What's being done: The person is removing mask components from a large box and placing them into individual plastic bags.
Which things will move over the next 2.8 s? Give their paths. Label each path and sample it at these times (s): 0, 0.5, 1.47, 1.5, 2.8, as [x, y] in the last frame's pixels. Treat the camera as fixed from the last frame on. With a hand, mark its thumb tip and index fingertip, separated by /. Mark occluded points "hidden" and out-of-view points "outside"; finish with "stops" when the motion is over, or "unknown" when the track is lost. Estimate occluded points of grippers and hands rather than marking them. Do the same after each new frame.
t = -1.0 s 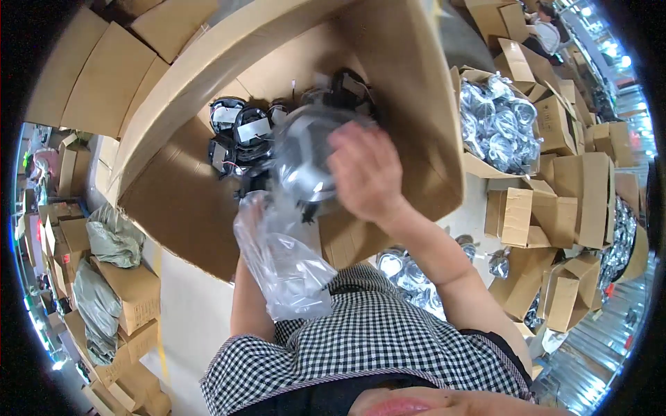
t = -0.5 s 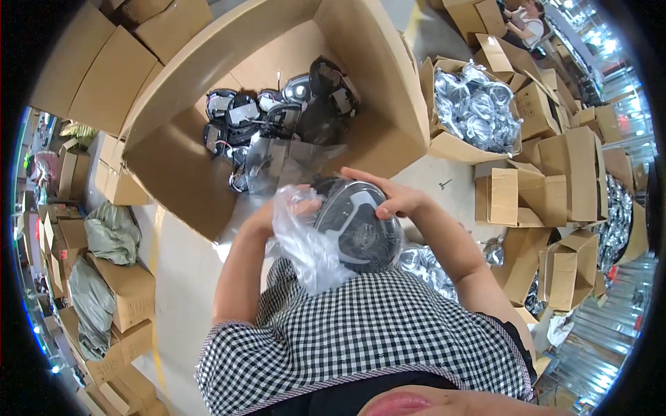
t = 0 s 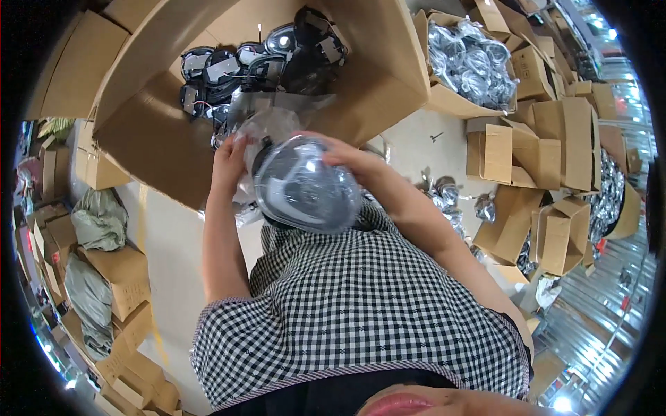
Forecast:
black mask component with clear lens: [307, 187] [273, 155] [335, 139] [340, 144] [401, 211]
clear plastic bag: [265, 135] [254, 172] [327, 139] [334, 144] [401, 207]
left hand: [245, 142]/[247, 138] [232, 202]/[237, 202] [268, 138]/[314, 141] [276, 144]/[318, 147] [314, 111]/[308, 115]
right hand: [325, 158]/[299, 134] [297, 141]/[318, 104] [315, 219]/[305, 161] [330, 228]/[315, 173] [438, 240]/[438, 238]

